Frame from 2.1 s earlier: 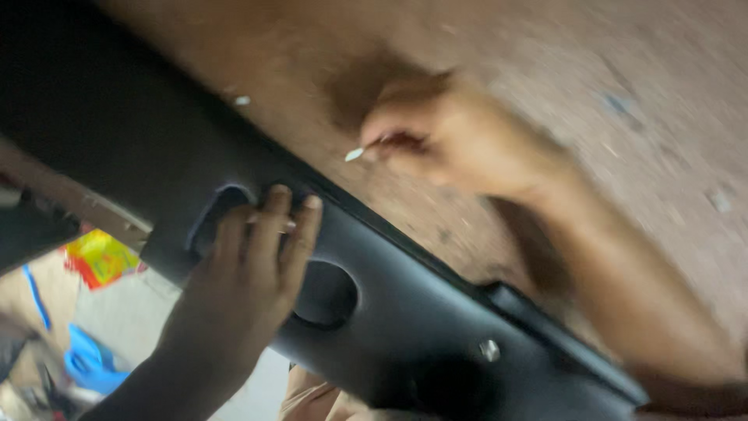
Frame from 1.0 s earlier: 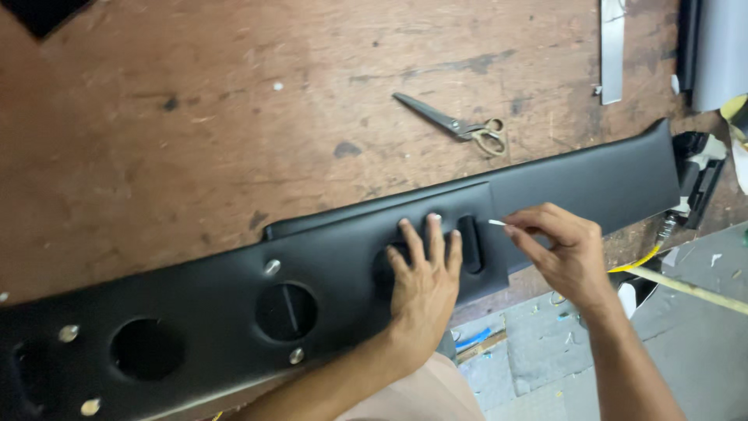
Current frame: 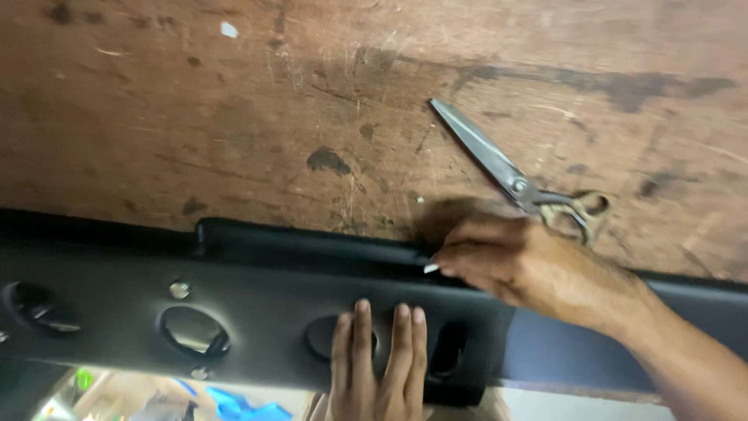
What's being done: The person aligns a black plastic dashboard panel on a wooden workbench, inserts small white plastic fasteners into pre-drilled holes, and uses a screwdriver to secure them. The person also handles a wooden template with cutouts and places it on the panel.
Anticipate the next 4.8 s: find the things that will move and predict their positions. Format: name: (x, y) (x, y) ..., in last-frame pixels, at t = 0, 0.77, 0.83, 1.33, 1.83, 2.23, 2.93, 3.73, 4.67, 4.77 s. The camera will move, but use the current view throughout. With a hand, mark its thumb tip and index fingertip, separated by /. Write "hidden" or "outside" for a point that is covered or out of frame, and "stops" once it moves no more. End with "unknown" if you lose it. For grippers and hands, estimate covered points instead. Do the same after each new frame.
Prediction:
thin white marking stick: (432, 268) (395, 285) (400, 292) hidden hidden hidden hidden hidden hidden hidden
left hand: (427, 379)/(414, 319) (382, 317)/(379, 303) (379, 317)/(376, 303) unknown
right hand: (462, 273)/(446, 274) (437, 309)/(417, 275) (434, 310)/(417, 280) (417, 314)/(419, 292) (441, 271)/(415, 265) (452, 268)/(433, 258) (415, 277)/(413, 265) (439, 271)/(419, 255) (413, 275)/(394, 260) (418, 278)/(405, 262)

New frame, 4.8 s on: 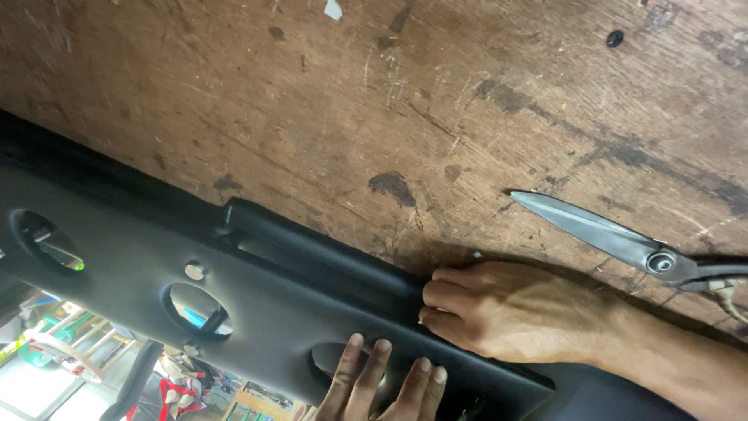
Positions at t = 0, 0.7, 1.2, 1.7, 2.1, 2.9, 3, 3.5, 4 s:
thin white marking stick: hidden (633, 413) outside outside hidden hidden hidden hidden hidden
left hand: (421, 395)/(432, 372) outside/(481, 391) outside outside outside outside outside outside outside
right hand: (470, 342)/(459, 321) outside outside outside outside outside outside outside outside

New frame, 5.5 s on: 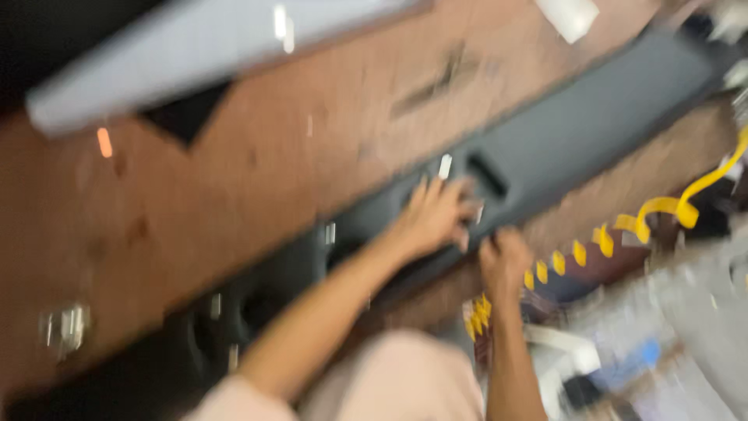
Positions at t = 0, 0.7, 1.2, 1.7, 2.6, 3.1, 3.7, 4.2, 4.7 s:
thin white marking stick: hidden (389, 312) hidden hidden hidden hidden (360, 326) (302, 365) (272, 374)
left hand: (465, 246)/(482, 208) (358, 306)/(397, 276) (342, 300)/(386, 271) (349, 297)/(390, 266) (359, 295)/(399, 261) (360, 291)/(399, 258) (337, 301)/(368, 266) (251, 359)/(273, 304) (243, 358)/(252, 297)
right hand: (485, 236)/(491, 233) (398, 315)/(397, 308) (376, 306)/(375, 299) (380, 299)/(382, 295) (393, 290)/(395, 285) (388, 293)/(391, 288) (369, 325)/(366, 319) (308, 365)/(305, 359) (279, 373)/(275, 367)

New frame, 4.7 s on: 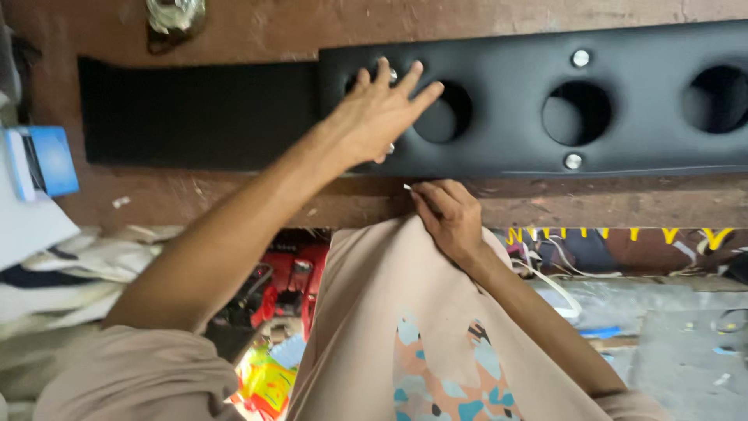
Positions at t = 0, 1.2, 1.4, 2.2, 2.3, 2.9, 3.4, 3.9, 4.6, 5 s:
left hand: (377, 149)/(438, 79) (375, 145)/(439, 56) (376, 147)/(442, 60) (374, 142)/(435, 54) (375, 140)/(436, 52) (378, 131)/(441, 45) (383, 132)/(443, 46) (385, 125)/(441, 47) stops
right hand: (416, 193)/(418, 184) (394, 170)/(400, 171) (400, 172)/(404, 171) (399, 170)/(404, 169) (399, 170)/(404, 168) (398, 164)/(427, 168) (395, 158)/(426, 167) (399, 158)/(431, 173) (392, 161)/(421, 172) (391, 163)/(416, 173)

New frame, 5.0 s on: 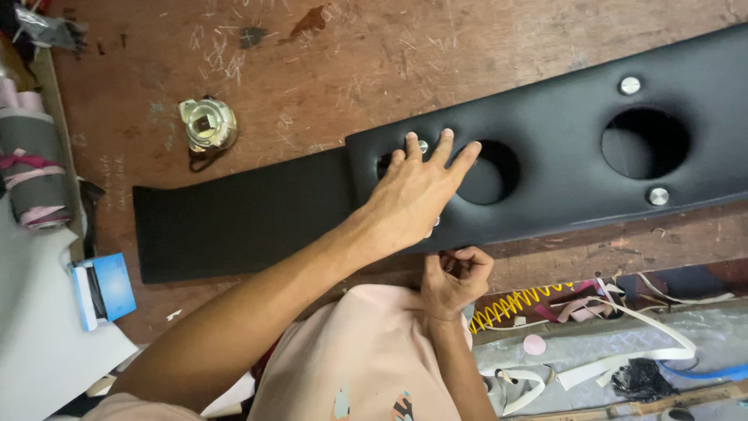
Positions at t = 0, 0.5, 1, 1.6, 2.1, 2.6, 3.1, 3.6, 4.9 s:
black upholstered wooden panel with cutouts: (644, 143) (644, 143) (644, 143) (644, 143) (564, 76) (500, 22) (497, 35) (536, 12) outside
thin white marking stick: hidden hidden hidden (498, 284) (694, 273) (714, 271) (650, 277) (670, 271) outside
metal standoff post: hidden hidden hidden outside outside outside (726, 35) outside outside
left hand: (426, 215)/(472, 142) (425, 218)/(466, 144) (423, 215)/(468, 146) (472, 255)/(500, 186) unknown
right hand: (432, 245)/(461, 252) (436, 242)/(467, 255) (430, 247)/(460, 256) (504, 293)/(529, 299) (698, 292)/(735, 305) (729, 270)/(736, 261) (667, 279)/(666, 269) (693, 269)/(683, 261) outside

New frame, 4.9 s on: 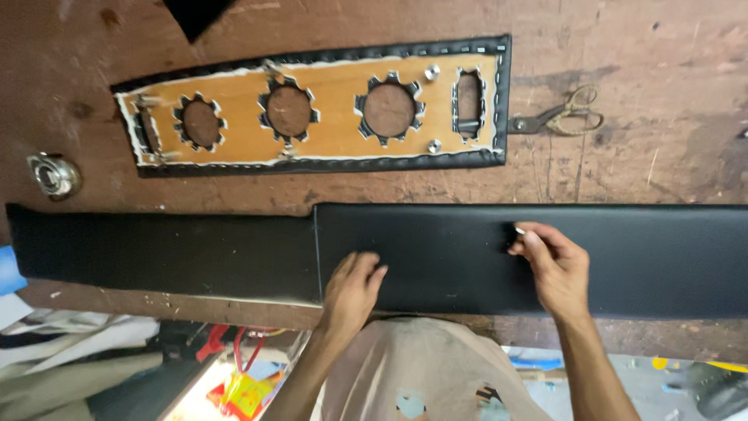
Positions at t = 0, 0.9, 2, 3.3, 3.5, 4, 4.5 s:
black upholstered wooden panel with cutouts: (298, 110) (298, 110) (298, 98) (304, 95) (306, 97) stops
thin white marking stick: (520, 232) (545, 130) hidden hidden hidden (511, 152) (589, 265)
metal standoff post: (434, 147) hidden hidden hidden hidden hidden (436, 245)
left hand: (385, 265)/(376, 255) (451, 136)/(434, 126) (443, 127)/(424, 117) (437, 130)/(422, 122) (436, 121)/(412, 126) (402, 147)/(403, 132) (431, 245)/(449, 234)
right hand: (525, 232)/(517, 223) (566, 104)/(543, 119) (475, 110)/(478, 131) (475, 136)/(477, 126) (476, 136)/(478, 126) (499, 145)/(501, 138) (592, 266)/(589, 252)

